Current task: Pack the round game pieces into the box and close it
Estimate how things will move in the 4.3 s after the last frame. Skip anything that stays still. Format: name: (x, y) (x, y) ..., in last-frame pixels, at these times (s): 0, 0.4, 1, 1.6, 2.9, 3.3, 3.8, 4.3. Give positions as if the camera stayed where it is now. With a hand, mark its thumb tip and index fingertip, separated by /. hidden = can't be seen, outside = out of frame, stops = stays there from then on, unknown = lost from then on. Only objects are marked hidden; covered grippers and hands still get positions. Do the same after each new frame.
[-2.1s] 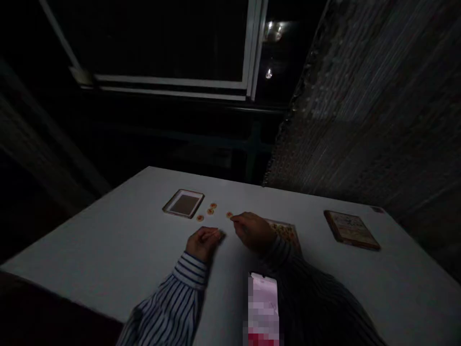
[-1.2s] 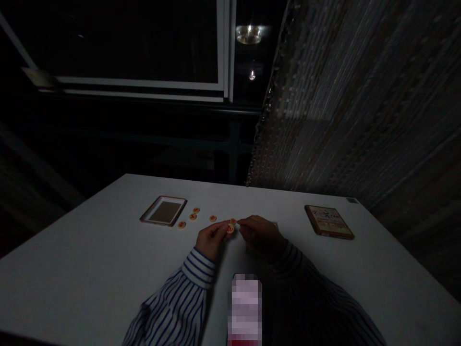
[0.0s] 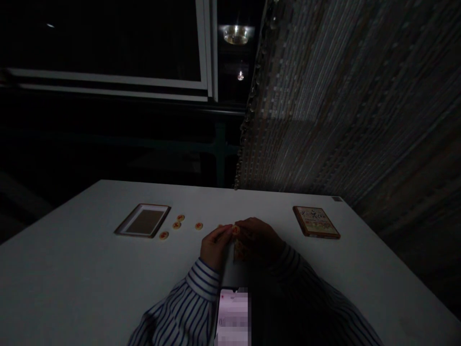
round wooden game piece: (236, 231) (235, 229) (248, 223) hidden hidden hidden hidden hidden
left hand: (233, 230)/(233, 227) (230, 229)/(230, 227) (230, 236)/(229, 234) stops
right hand: (236, 233)/(234, 229) (237, 231)/(235, 226) (248, 227)/(247, 221) (251, 234)/(251, 230) (249, 239)/(254, 238) stops

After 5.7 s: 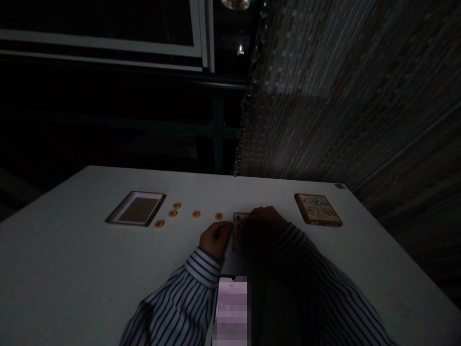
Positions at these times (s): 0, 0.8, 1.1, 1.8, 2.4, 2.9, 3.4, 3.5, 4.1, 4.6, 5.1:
round wooden game piece: (219, 215) (219, 215) (219, 215) (219, 215) (219, 215) (220, 216) (220, 216) (220, 217) (222, 214) (230, 219) (233, 220)
left hand: (229, 227)/(230, 224) (229, 227)/(230, 225) (229, 227)/(230, 225) (228, 230)/(228, 229) (222, 219)/(221, 218) (222, 219)/(221, 211) (222, 218)/(220, 211) (222, 217)/(220, 211) (223, 217)/(222, 210) (231, 223)/(230, 213) (233, 226)/(231, 215)
right hand: (249, 230)/(253, 227) (252, 216)/(253, 216) (253, 214)/(253, 216) (253, 211)/(251, 210) (252, 207)/(248, 205) (245, 204)/(242, 201) (246, 206)/(242, 204) (246, 207)/(242, 204) (246, 207)/(242, 204) (244, 212)/(242, 212) unknown

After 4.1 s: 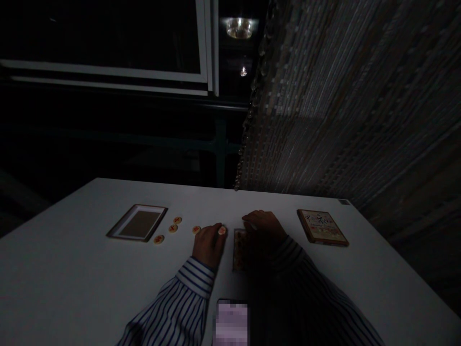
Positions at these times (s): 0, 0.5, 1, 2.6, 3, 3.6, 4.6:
round wooden game piece: (222, 231) (231, 236) stops
left hand: (224, 233)/(222, 226) (231, 240)/(230, 229) (233, 244)/(231, 232) (233, 240)/(235, 238) (232, 240)/(233, 238) (231, 237)/(231, 236) (229, 236)/(230, 235)
right hand: (247, 224)/(243, 220) (245, 229)/(243, 229) unknown

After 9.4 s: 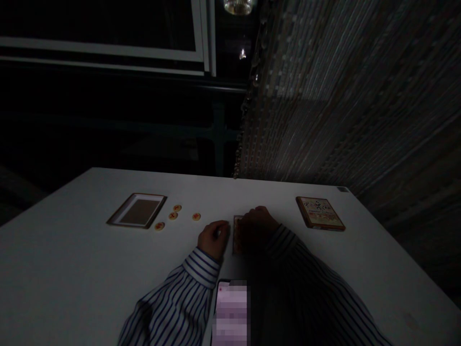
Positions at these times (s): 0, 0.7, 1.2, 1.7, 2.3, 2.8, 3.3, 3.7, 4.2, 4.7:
left hand: (227, 226)/(226, 223) (226, 227)/(227, 223) (226, 227)/(227, 223) (226, 226)/(227, 223) (213, 217)/(213, 214) (195, 214)/(194, 210) (196, 217)/(194, 211) stops
right hand: (243, 229)/(244, 228) (242, 228)/(245, 227) (243, 220)/(244, 218) (244, 214)/(244, 215) (242, 210)/(240, 209) (232, 206)/(230, 204) (216, 212)/(215, 210) (211, 220)/(209, 216) stops

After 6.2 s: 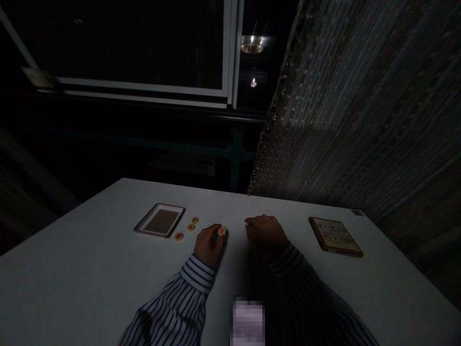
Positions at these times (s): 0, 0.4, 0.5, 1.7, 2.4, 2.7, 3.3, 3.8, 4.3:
round wooden game piece: (221, 232) (226, 231) (230, 231) (245, 235) stops
left hand: (223, 234)/(221, 226) (228, 234)/(225, 226) (231, 235)/(228, 226) (246, 239)/(244, 231) (247, 241)/(244, 233) (247, 242)/(245, 233) (243, 239)/(243, 234) stops
right hand: (248, 227)/(245, 222) (251, 226)/(247, 220) (251, 225)/(248, 220) (256, 228)/(252, 226) (248, 235)/(248, 235) stops

